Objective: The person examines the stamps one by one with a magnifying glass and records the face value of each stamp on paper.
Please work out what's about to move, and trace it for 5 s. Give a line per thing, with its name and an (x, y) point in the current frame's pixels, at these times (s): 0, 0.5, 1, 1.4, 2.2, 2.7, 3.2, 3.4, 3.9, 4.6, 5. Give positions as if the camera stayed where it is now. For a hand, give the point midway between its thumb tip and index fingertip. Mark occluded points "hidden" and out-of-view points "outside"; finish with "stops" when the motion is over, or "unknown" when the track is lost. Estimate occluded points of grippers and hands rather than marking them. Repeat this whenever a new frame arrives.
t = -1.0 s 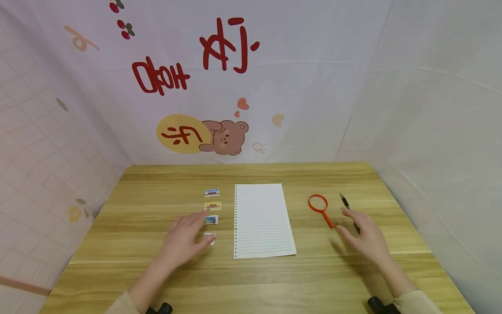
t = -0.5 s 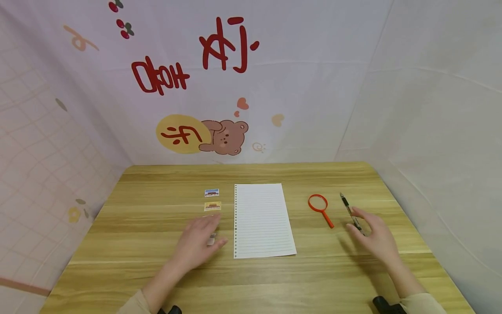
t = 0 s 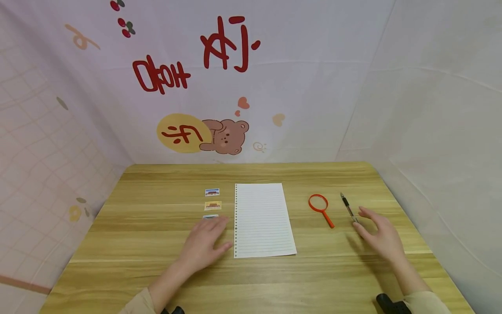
red magnifying glass: (322, 209) (322, 209) (322, 209) (322, 209) (322, 209) (322, 209) (322, 209) (322, 209) (322, 210) (321, 213) (312, 211)
left hand: (231, 232) (232, 235) (221, 230) (213, 231) (207, 237) stops
right hand: (359, 218) (346, 218) (333, 217) (332, 218) (332, 219) (330, 219) (330, 220) (329, 220) (328, 219) (328, 220) (320, 218)

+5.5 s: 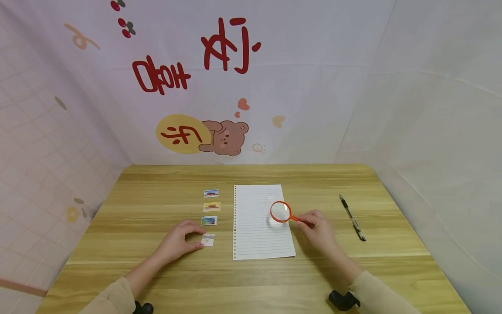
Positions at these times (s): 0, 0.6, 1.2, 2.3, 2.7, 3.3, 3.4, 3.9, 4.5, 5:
red magnifying glass: (289, 215) (259, 220) (230, 233) (218, 237) (219, 236) (219, 237) (219, 237) (218, 240) (220, 238) (236, 230)
right hand: (297, 223) (266, 226) (238, 238) (226, 241) (226, 241) (226, 242) (226, 242) (226, 243) (227, 242) (244, 234)

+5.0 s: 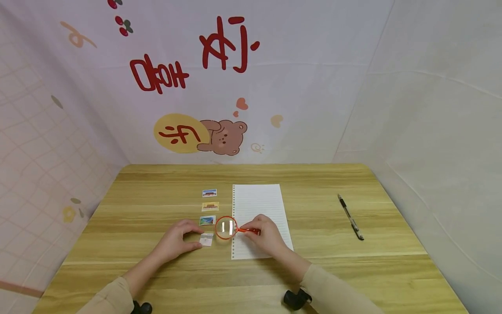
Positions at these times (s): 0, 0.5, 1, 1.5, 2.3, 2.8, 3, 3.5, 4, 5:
red magnifying glass: (235, 229) (263, 218) (291, 211) (312, 209) (322, 207) stops
right hand: (242, 234) (270, 224) (298, 218) (319, 215) (329, 213) (329, 213) (329, 214) (329, 214) (330, 212) (350, 203)

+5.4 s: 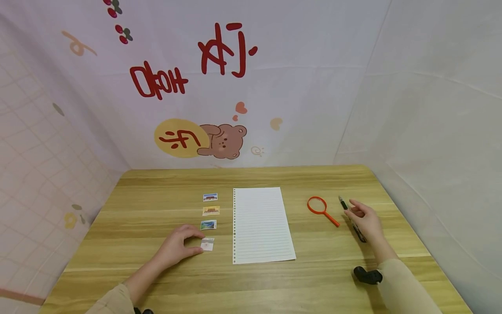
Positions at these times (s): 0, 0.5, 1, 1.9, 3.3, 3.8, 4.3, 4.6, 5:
black pen: (351, 219) (351, 219) (352, 219) (352, 219) (343, 214) (328, 213) (316, 209) (306, 207) (292, 210)
left hand: (203, 246) (204, 246) (203, 246) (204, 239) (232, 239) (243, 242) (252, 249) stops
right hand: (350, 206) (349, 207) (348, 208) (349, 209) (340, 199) (324, 198) (302, 199) (291, 201) (275, 207)

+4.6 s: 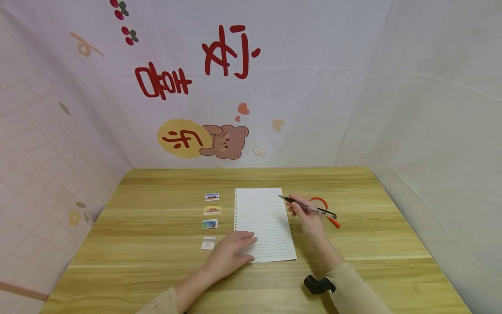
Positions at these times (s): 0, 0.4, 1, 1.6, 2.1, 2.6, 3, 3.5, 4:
black pen: (307, 207) (293, 210) (279, 206) (271, 206) (264, 206) stops
right hand: (292, 201) (277, 207) (262, 206) (256, 207) (251, 207) stops

